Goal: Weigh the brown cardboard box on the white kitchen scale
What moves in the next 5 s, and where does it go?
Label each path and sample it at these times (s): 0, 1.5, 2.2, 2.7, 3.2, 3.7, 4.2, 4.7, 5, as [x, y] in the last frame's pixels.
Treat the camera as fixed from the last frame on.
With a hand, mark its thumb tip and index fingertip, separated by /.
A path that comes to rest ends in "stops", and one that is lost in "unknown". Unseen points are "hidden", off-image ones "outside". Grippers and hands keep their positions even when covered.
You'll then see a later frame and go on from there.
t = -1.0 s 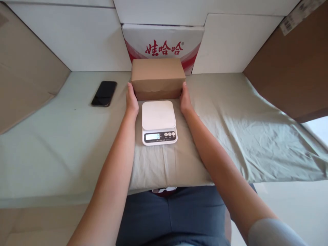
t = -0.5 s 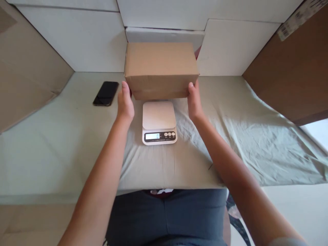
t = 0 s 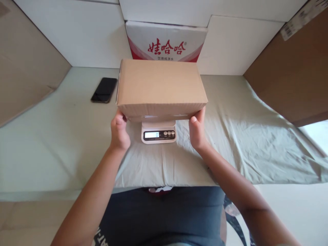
brown cardboard box: [161, 90] [162, 96] stops
right hand: [191, 118]/[190, 93] [190, 122]/[190, 97] [191, 121]/[188, 96] [191, 121]/[189, 96] [198, 115]/[200, 93] [202, 112]/[200, 91] [201, 113]/[199, 93] [202, 112]/[196, 95] [201, 112]/[194, 95]

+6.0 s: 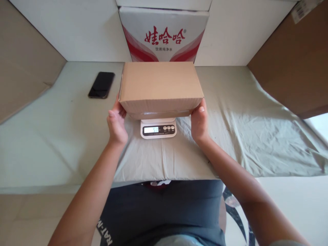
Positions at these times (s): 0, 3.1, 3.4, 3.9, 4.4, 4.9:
brown cardboard box: [160, 89] hidden hidden hidden [155, 55] [160, 87]

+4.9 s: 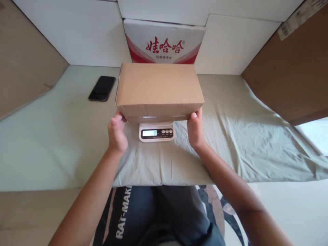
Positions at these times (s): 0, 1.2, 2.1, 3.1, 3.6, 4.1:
left hand: [110, 117]/[133, 106] [112, 114]/[134, 104] [110, 113]/[131, 101] [106, 111]/[127, 99] [107, 112]/[129, 100] [107, 111]/[130, 101]

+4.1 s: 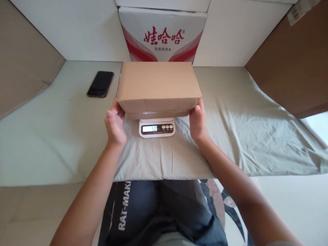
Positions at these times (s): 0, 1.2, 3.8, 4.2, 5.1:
brown cardboard box: [158, 89] [158, 89] [156, 70] stops
left hand: [104, 107]/[129, 96] [109, 107]/[130, 99] [123, 64]/[136, 74] [121, 62]/[135, 72] unknown

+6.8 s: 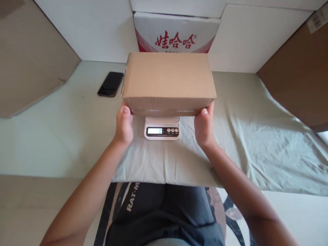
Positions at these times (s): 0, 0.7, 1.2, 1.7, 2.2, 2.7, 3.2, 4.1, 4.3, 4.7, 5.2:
brown cardboard box: [169, 84] [167, 92] stops
left hand: [122, 106]/[139, 97] [124, 111]/[138, 99] [125, 112]/[139, 101] [125, 112]/[139, 100] [126, 111]/[138, 101] [118, 105]/[132, 94] [115, 103]/[135, 99] [119, 106]/[137, 97] [118, 105]/[136, 96] [119, 107]/[137, 98] [118, 107]/[137, 99]
right hand: [201, 107]/[198, 84] [198, 113]/[195, 90] [198, 113]/[195, 90] [195, 113]/[195, 90] [198, 113]/[198, 91] [208, 109]/[203, 92] [210, 107]/[202, 93] [207, 107]/[193, 95] [208, 107]/[193, 95] [207, 107]/[192, 96] [205, 107]/[190, 97]

